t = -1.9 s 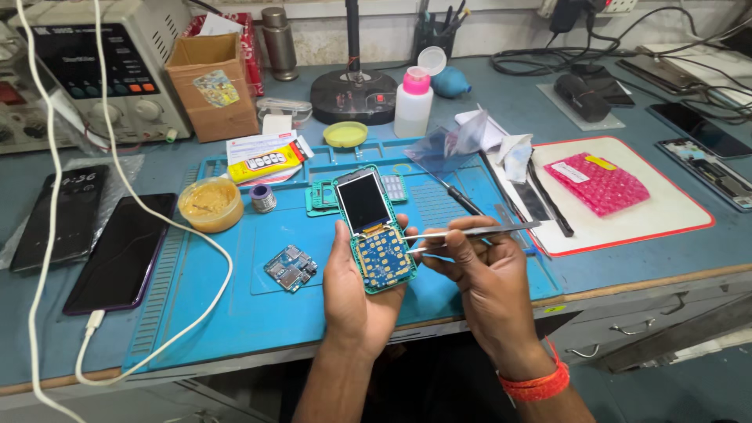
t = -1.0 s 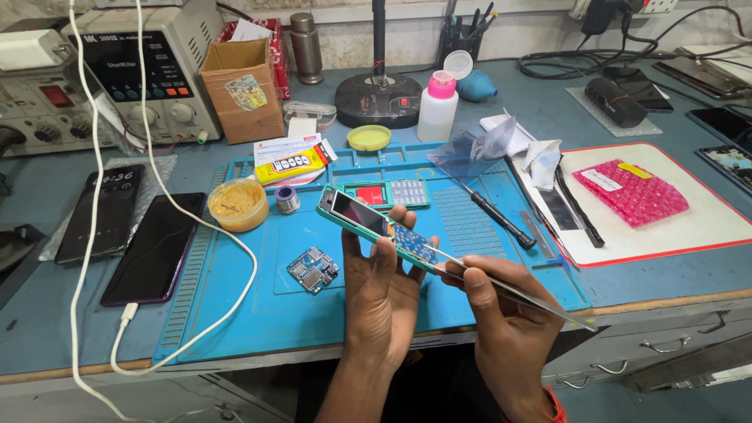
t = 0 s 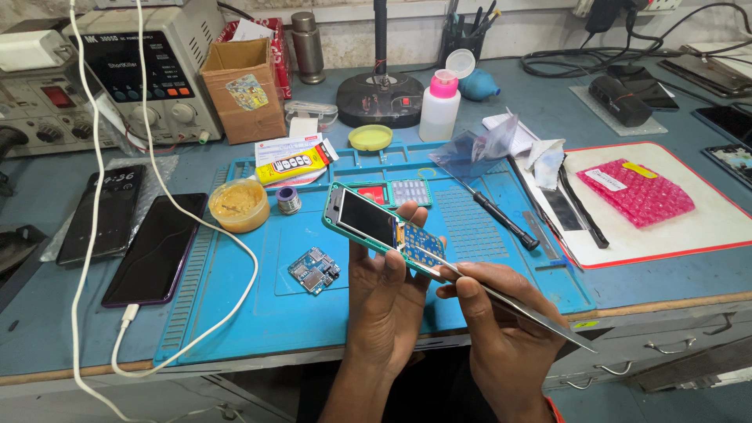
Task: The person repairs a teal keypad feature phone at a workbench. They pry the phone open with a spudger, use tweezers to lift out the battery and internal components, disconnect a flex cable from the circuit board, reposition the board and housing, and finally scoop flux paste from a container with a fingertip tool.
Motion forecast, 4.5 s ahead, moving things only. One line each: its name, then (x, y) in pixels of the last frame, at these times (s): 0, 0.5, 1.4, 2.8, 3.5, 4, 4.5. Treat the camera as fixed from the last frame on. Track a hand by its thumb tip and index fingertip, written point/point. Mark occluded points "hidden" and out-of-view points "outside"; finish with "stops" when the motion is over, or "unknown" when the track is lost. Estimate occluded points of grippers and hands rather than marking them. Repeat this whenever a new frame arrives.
teal keypad phone: (383, 231) (382, 238) (403, 242) (381, 242) (367, 241) (386, 252) (409, 263)
metal tweezers: (508, 300) (480, 325) (479, 258) (446, 251) (468, 266) (534, 259) (512, 271)
phone display with attached circuit board: (388, 230) (389, 234) (432, 230) (413, 226) (389, 263) (390, 291) (406, 304)
left hand: (392, 257)/(380, 210) (395, 259)/(376, 215) (419, 249)/(403, 205) (385, 245)/(382, 204) (347, 230)/(391, 228) (343, 224)/(410, 220) (362, 232)/(436, 245)
right hand: (467, 281)/(464, 265) (442, 292)/(453, 276) (496, 227)/(467, 257) (410, 282)/(418, 278) (421, 292)/(427, 282) (560, 242)/(495, 255) (488, 271)/(491, 255)

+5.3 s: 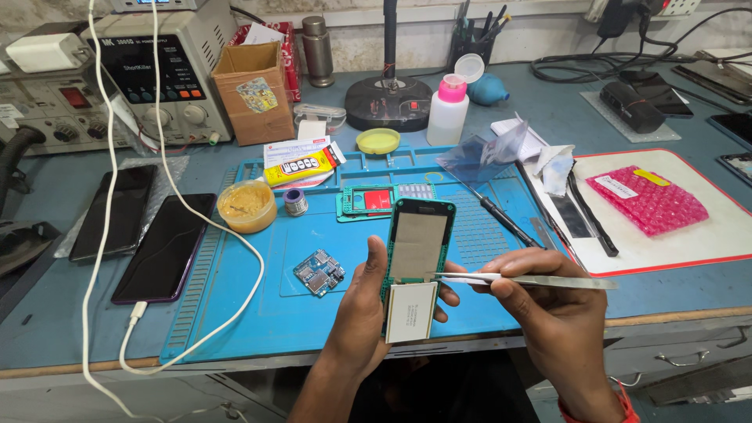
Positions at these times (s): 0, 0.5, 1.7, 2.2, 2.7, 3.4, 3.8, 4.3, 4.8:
metal tweezers: (523, 280) (513, 281) (530, 277) (530, 252) (530, 264) (523, 245) (513, 240) (510, 241) (493, 242)
right hand: (499, 283)/(505, 274) (493, 285)/(498, 276) (489, 268)/(502, 253) (497, 250)/(499, 237) (488, 258)/(498, 243) (503, 245)/(500, 236) (508, 238)/(495, 232) (507, 239)/(496, 235) (498, 239)/(489, 237)

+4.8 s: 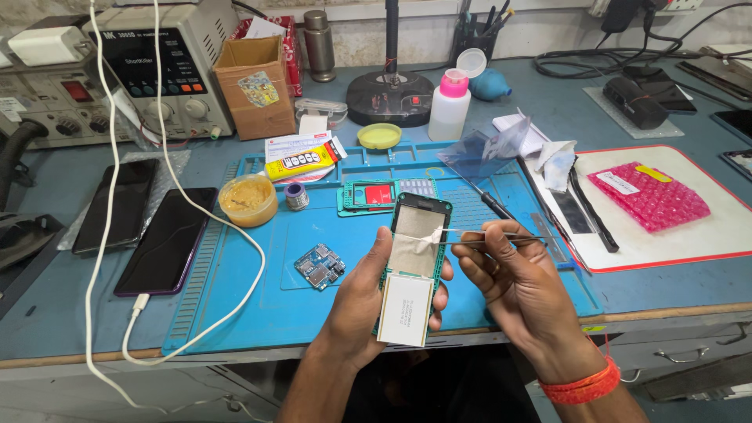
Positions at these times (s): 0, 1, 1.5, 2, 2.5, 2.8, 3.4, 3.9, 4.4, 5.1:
metal tweezers: (493, 237) (527, 251) (524, 255) (525, 255) (511, 243) (506, 242) (506, 243) (506, 244) (520, 262) (519, 268)
right hand: (499, 235)/(489, 233) (504, 246)/(500, 239) (494, 254)/(499, 243) (494, 255)/(495, 245) (491, 246)/(493, 237) (494, 242)/(491, 236) (493, 245)/(492, 238) (493, 244)/(492, 237) (490, 260)/(496, 248) (476, 269)/(489, 253)

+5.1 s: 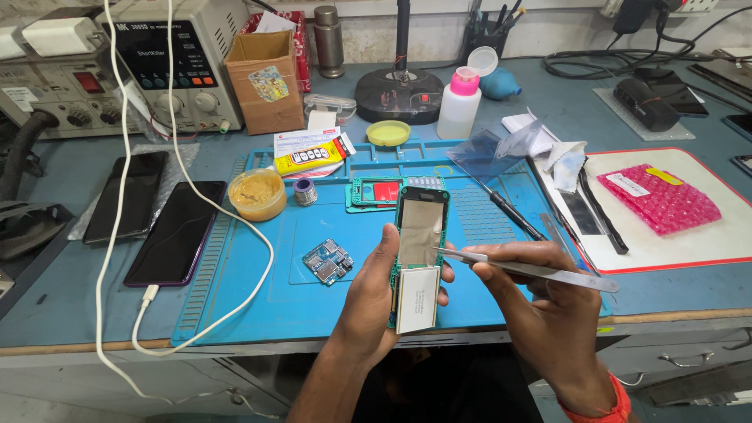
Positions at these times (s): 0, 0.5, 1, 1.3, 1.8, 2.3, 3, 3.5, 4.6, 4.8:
teal keypad phone: (418, 257) (420, 258) (411, 258) (411, 257) (410, 256) (409, 255) (409, 249) (425, 236) (429, 239) (430, 239)
metal tweezers: (525, 268) (518, 271) (526, 260) (524, 255) (516, 256) (498, 237) (534, 228) (474, 231) (466, 211) (468, 210)
phone display with attached circuit board: (418, 298) (419, 298) (411, 299) (410, 299) (411, 295) (408, 294) (415, 288) (435, 277) (438, 283) (438, 284)
left hand: (382, 225)/(444, 243) (387, 224)/(444, 242) (377, 222)/(443, 245) (377, 221)/(444, 243) (375, 222)/(436, 235) (374, 215)/(443, 232) (376, 223)/(425, 211) (419, 250)/(412, 187) (417, 245)/(422, 190) (417, 245)/(422, 188)
right hand: (482, 268)/(495, 252) (474, 272)/(485, 257) (486, 260)/(491, 245) (488, 255)/(495, 245) (480, 256)/(489, 247) (491, 238)/(485, 229) (544, 218)/(516, 231) (439, 240)/(434, 220) (441, 233)/(433, 226) (443, 231)/(432, 237)

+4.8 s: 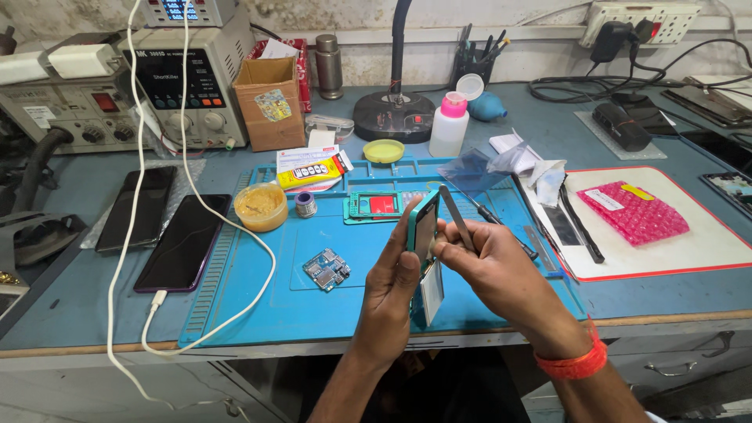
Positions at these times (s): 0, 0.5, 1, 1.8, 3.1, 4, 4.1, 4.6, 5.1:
teal keypad phone: (423, 250) (425, 253) (426, 252) (430, 252) (408, 259) (420, 262) stops
metal tweezers: (459, 223) (465, 220) (475, 218) (474, 221) (425, 260) (422, 254) (423, 253) (440, 243) (453, 229)
left hand: (411, 255)/(416, 203) (412, 255)/(420, 205) (414, 255)/(420, 206) (419, 258)/(429, 208) (403, 244)/(396, 198) (406, 241)/(414, 209) (405, 240)/(415, 207) (406, 238)/(424, 209) (424, 263)/(416, 201)
right hand: (435, 243)/(426, 249) (445, 247)/(439, 251) (445, 246)/(452, 254) (455, 245)/(455, 247) (413, 284)/(417, 267) (420, 278)/(430, 261) (425, 276)/(431, 260) (441, 268)/(450, 259) (448, 257)/(458, 254)

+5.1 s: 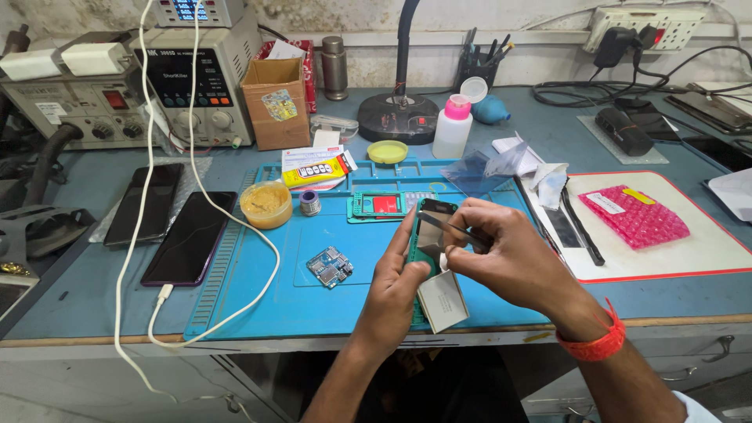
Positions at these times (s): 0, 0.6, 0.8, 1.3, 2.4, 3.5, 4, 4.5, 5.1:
metal tweezers: (455, 230) (448, 237) (446, 245) (448, 242) (483, 257) (471, 239) (468, 241) (466, 240) (462, 245)
phone display with attached circuit board: (442, 301) (442, 298) (441, 295) (452, 286) (454, 280) (456, 281) (454, 283) (454, 283) (454, 289)
left hand: (426, 264)/(418, 202) (433, 258)/(427, 206) (431, 260)/(429, 206) (433, 258)/(436, 209) (432, 255)/(390, 194) (432, 261)/(429, 253) stops
right hand: (449, 258)/(459, 255) (430, 255)/(445, 246) (432, 256)/(444, 245) (443, 254)/(451, 239) (456, 275)/(452, 262) (458, 262)/(451, 265) (458, 266)/(451, 269) (456, 266)/(450, 268) (450, 267)/(443, 273)

